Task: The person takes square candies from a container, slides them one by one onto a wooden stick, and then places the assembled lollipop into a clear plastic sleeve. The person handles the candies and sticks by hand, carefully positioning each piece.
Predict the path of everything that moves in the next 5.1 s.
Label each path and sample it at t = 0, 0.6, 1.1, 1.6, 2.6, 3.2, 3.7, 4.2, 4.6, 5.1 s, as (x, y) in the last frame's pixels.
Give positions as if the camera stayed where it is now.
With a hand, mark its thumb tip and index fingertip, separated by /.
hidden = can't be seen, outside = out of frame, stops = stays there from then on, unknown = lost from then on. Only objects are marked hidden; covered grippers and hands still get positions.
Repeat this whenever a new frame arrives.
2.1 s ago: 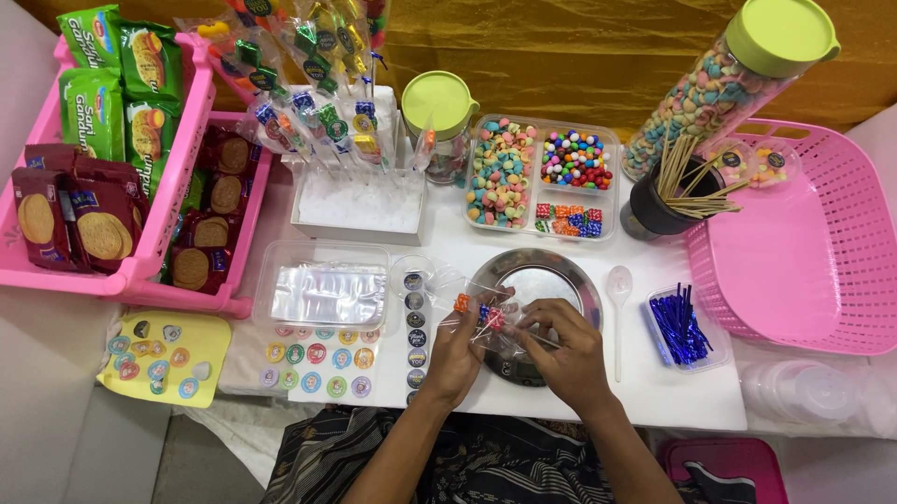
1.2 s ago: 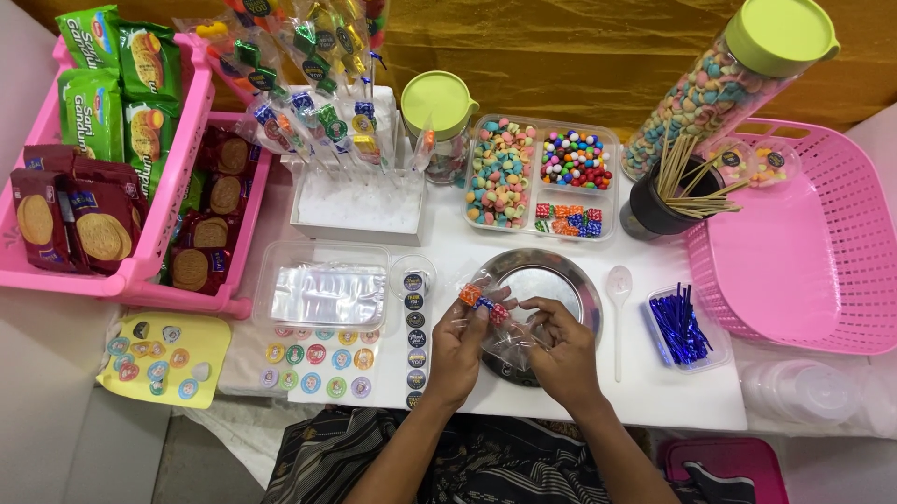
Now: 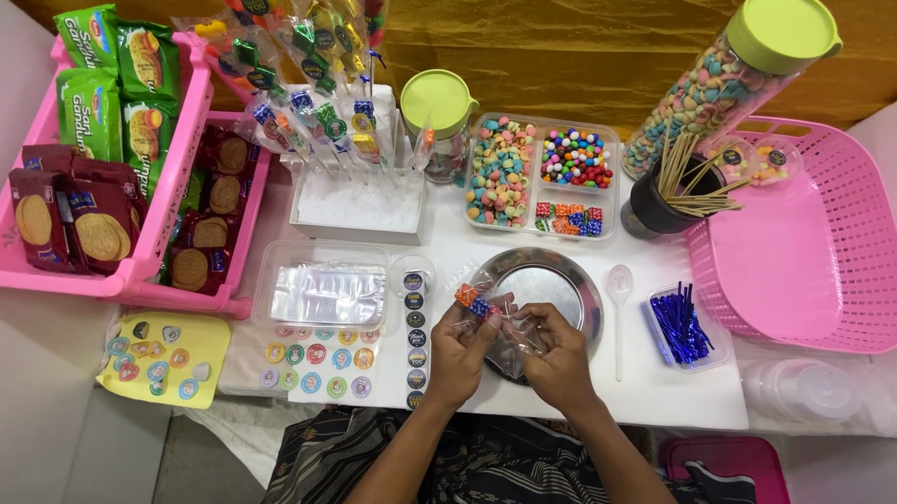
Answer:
square candy lollipop in clear plastic sleeve: (493, 315) (492, 314) (493, 313) (456, 298) (483, 309) (487, 311) (479, 309) (489, 314) (502, 308) (504, 304)
left hand: (501, 322)/(496, 291) (505, 321)/(502, 299) (507, 320)/(505, 335) (463, 295)/(476, 294) (493, 310)/(505, 309) (495, 313)/(495, 340) (489, 308)/(496, 331) (498, 314)/(507, 332) (515, 324)/(519, 321) (505, 322)/(512, 317)
right hand: (505, 330)/(515, 318) (509, 333)/(521, 320) (511, 323)/(516, 320) (522, 313)/(511, 308) (500, 333)/(501, 327) (505, 325)/(500, 315) (487, 337)/(496, 319) (510, 326)/(513, 318) (516, 316)/(523, 315) (520, 314)/(527, 314)

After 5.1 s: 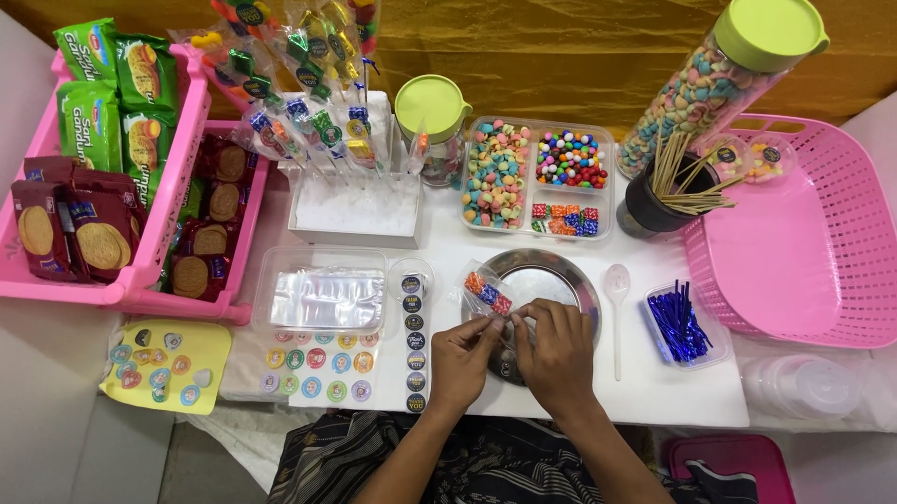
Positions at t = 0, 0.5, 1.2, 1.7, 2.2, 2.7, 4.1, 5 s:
square candy lollipop in clear plastic sleeve: (500, 305) (493, 309) (491, 308) (496, 317) (493, 311) (484, 312) (454, 310) (446, 311)
left hand: (501, 323)/(508, 319) (502, 327)/(512, 317) (495, 324)/(501, 320) (502, 332)/(510, 332) (500, 329)/(503, 317) (496, 329)/(502, 322) (468, 308)/(486, 307) (455, 314)/(471, 308)
right hand: (516, 315)/(523, 315) (510, 322)/(516, 315) (504, 337)/(499, 322) (512, 330)/(510, 319) (504, 338)/(502, 325) (501, 337)/(497, 320) (482, 345)/(492, 313) (495, 356)/(488, 349)

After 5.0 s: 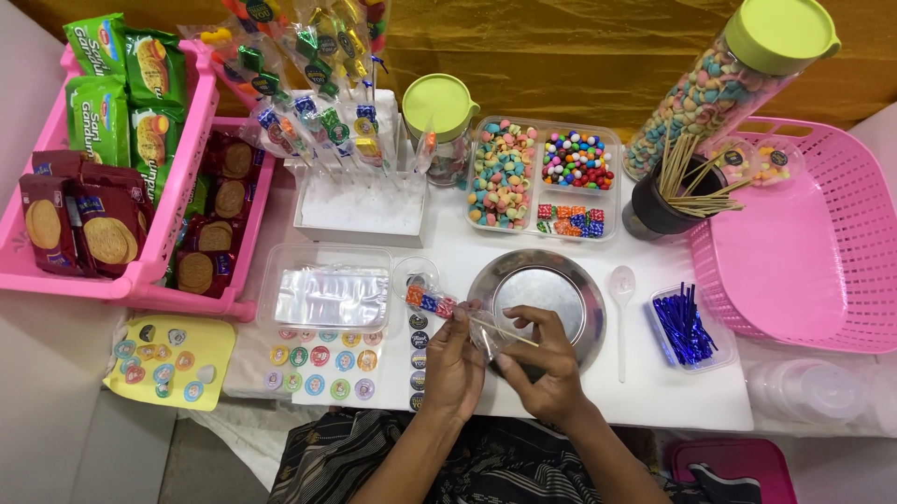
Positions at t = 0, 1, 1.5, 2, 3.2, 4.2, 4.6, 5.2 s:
square candy lollipop in clear plastic sleeve: (451, 309) (465, 310) (464, 312) (468, 309) (510, 325) (518, 337) (518, 339) (523, 355)
blue metallic twist tie: hidden hidden hidden hidden (561, 333) (530, 343) (527, 349) (527, 365)
left hand: (460, 313)/(475, 307) (481, 313)/(492, 307) (476, 309)/(490, 314) (480, 307)/(493, 320) (522, 338)/(522, 324) (523, 348)/(534, 358) (524, 353)/(538, 343) (532, 368)/(533, 328)
right hand: (500, 355)/(493, 348) (503, 333)/(509, 321) (493, 335)/(506, 314) (688, 321)/(690, 314) (582, 345)/(578, 336) (540, 344)/(537, 346) (528, 348)/(526, 351) (530, 358)/(521, 348)

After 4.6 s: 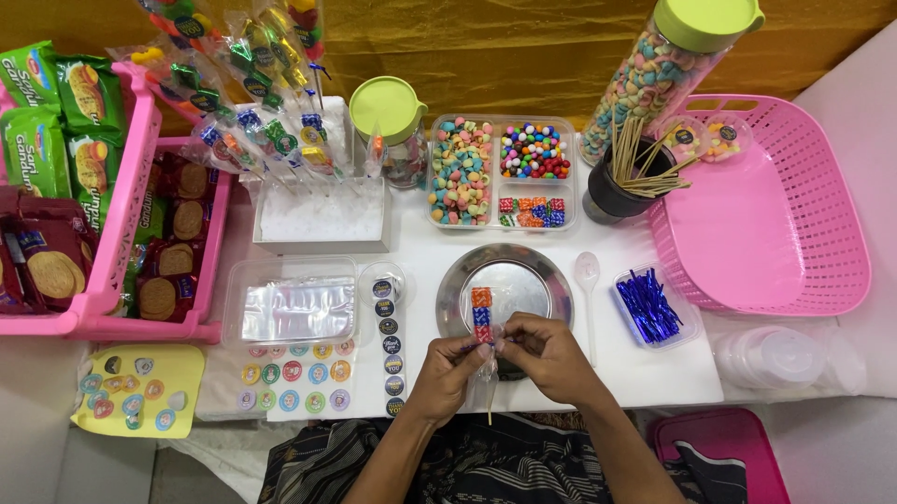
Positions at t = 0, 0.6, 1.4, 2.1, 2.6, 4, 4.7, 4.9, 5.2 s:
square candy lollipop in clear plastic sleeve: (484, 336) (490, 351) (483, 341) (488, 320) (487, 315) (480, 318) stops
blue metallic twist tie: (493, 344) (494, 360) (487, 348) (480, 326) (484, 324) (481, 328) stops
left hand: (490, 349)/(504, 337) (498, 364)/(499, 323) (488, 353)/(466, 335) (488, 336)/(480, 323) (477, 330)/(476, 320) (479, 339)/(475, 331) (482, 343)/(480, 337) (482, 343)/(478, 339) (481, 344)/(472, 332)
right hand: (494, 343)/(493, 347) (496, 353)/(488, 344) (496, 352)/(484, 357) (492, 331)/(483, 325) (491, 329)/(486, 331) stops

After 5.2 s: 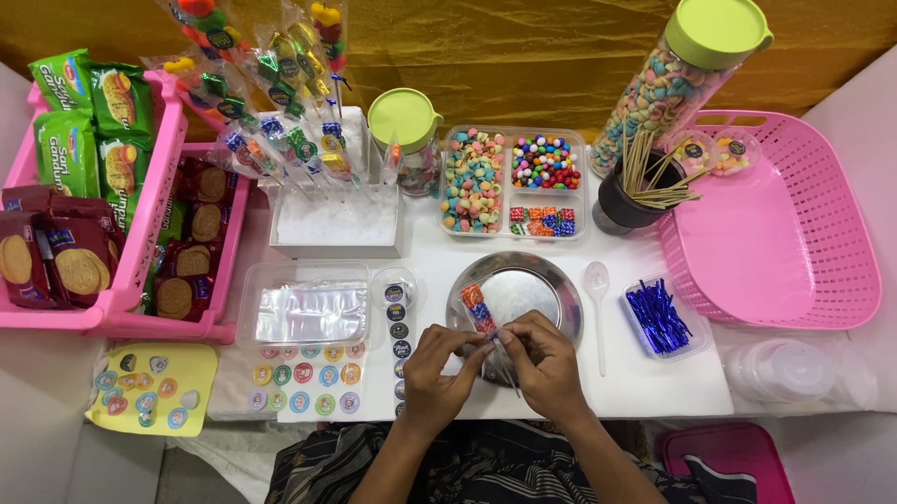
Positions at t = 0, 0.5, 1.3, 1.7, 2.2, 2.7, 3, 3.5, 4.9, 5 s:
square candy lollipop in clear plastic sleeve: (486, 328) (484, 328) (489, 322) (480, 324) (481, 322) (450, 316) (430, 311) (454, 309) (473, 315) (474, 313)
blue metallic twist tie: (491, 336) (486, 338) (490, 331) (482, 331) (484, 330) (459, 320) (440, 309) (464, 311) (483, 313) (485, 312)
left hand: (491, 348)/(482, 336) (474, 338)/(463, 341) (483, 336)/(486, 323) (481, 336)/(481, 326) (482, 337)/(483, 327) (462, 323)/(469, 316) (441, 315)/(446, 318) (470, 313)/(478, 314) (484, 317)/(499, 322) (488, 318)/(498, 311)
right hand: (502, 335)/(495, 339) (498, 336)/(491, 344) (500, 333)/(495, 331) (492, 336)/(488, 331) (493, 331)/(488, 327) (508, 330)/(498, 317) (489, 345)/(482, 336) (490, 336)/(484, 319) (510, 354)/(519, 338) (514, 351)/(522, 326)

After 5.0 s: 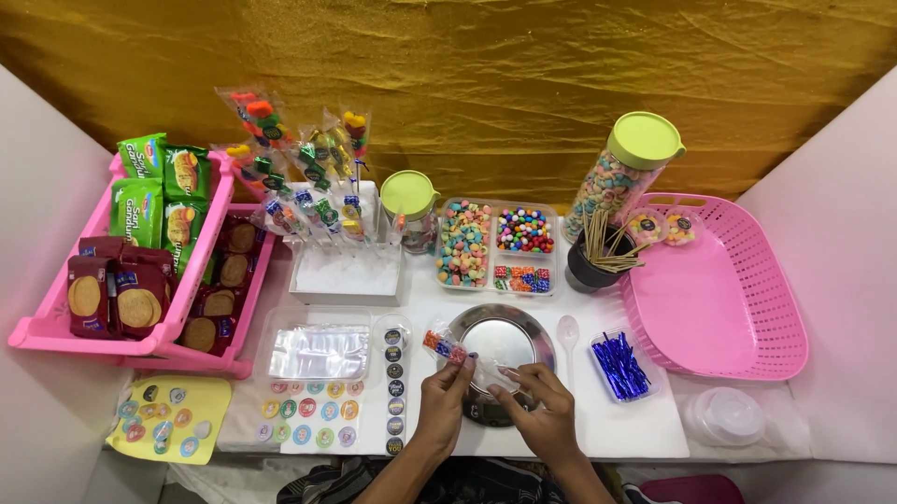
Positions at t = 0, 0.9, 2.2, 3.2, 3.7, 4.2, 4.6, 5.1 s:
square candy lollipop in clear plastic sleeve: (461, 357) (468, 353) (453, 354) (507, 355) stops
blue metallic twist tie: (471, 357) (478, 355) (462, 351) (512, 353) stops
left hand: (473, 362)/(482, 357) (478, 359)/(490, 358) (463, 357)/(472, 362) (410, 368)/(407, 371) (220, 401)/(230, 404) (202, 412)/(176, 417) (182, 418)/(195, 415) (167, 416)/(170, 413)
right hand: (493, 391)/(501, 369) (484, 391)/(487, 364) (500, 385)/(499, 377) (557, 369)/(556, 373) (554, 365)/(558, 358) stops

